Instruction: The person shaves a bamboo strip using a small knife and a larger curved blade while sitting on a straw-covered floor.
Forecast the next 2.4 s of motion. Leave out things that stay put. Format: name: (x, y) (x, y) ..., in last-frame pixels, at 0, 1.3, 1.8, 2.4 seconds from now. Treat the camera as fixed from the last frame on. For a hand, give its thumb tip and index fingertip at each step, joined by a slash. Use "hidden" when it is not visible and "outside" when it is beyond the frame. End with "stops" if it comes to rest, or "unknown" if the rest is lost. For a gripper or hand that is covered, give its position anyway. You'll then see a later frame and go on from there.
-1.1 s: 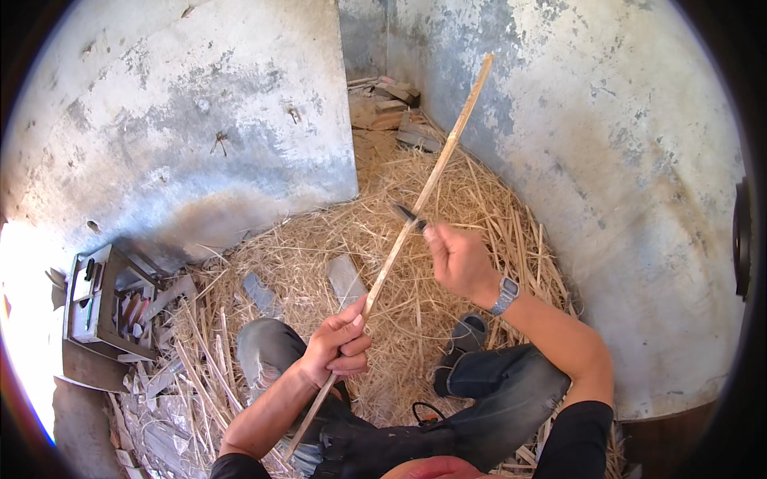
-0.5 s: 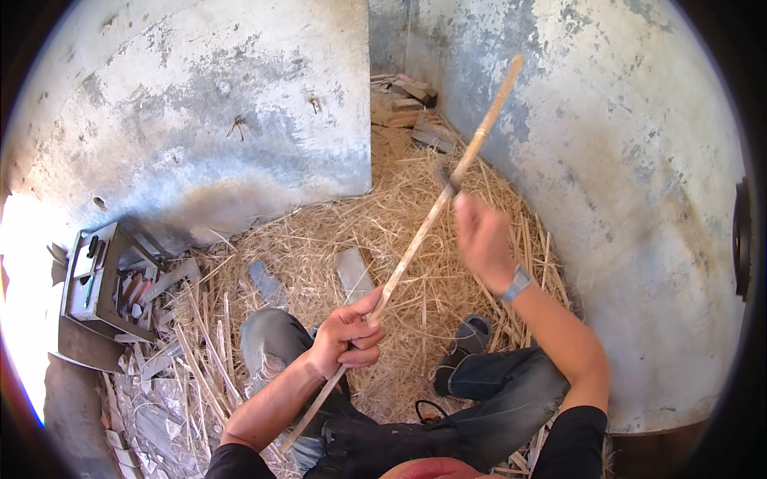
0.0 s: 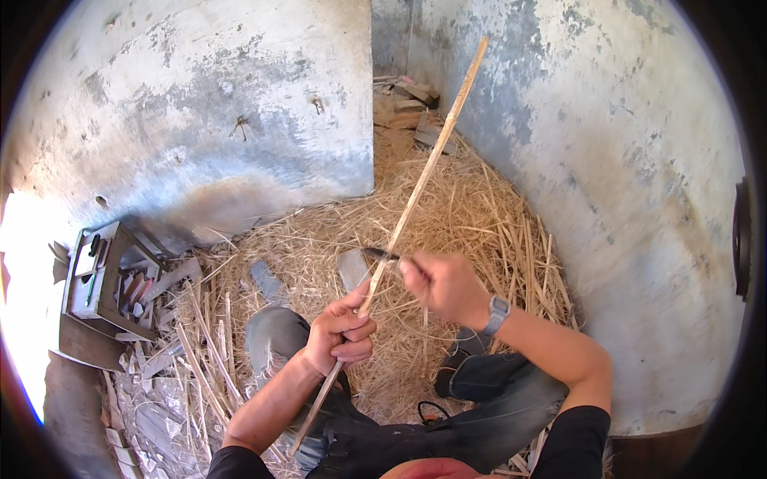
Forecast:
long bamboo strip: (393, 242) (400, 240) (425, 247) (404, 248)
small knife with pink handle: (392, 257) (459, 211) (484, 208) (432, 293)
left hand: (367, 314)/(381, 277) (363, 302)/(382, 279) (377, 316)/(402, 296) (369, 305)/(392, 287)
right hand: (419, 247)/(427, 261) (435, 251)/(442, 239) (457, 223)/(466, 230) (448, 308)/(452, 305)

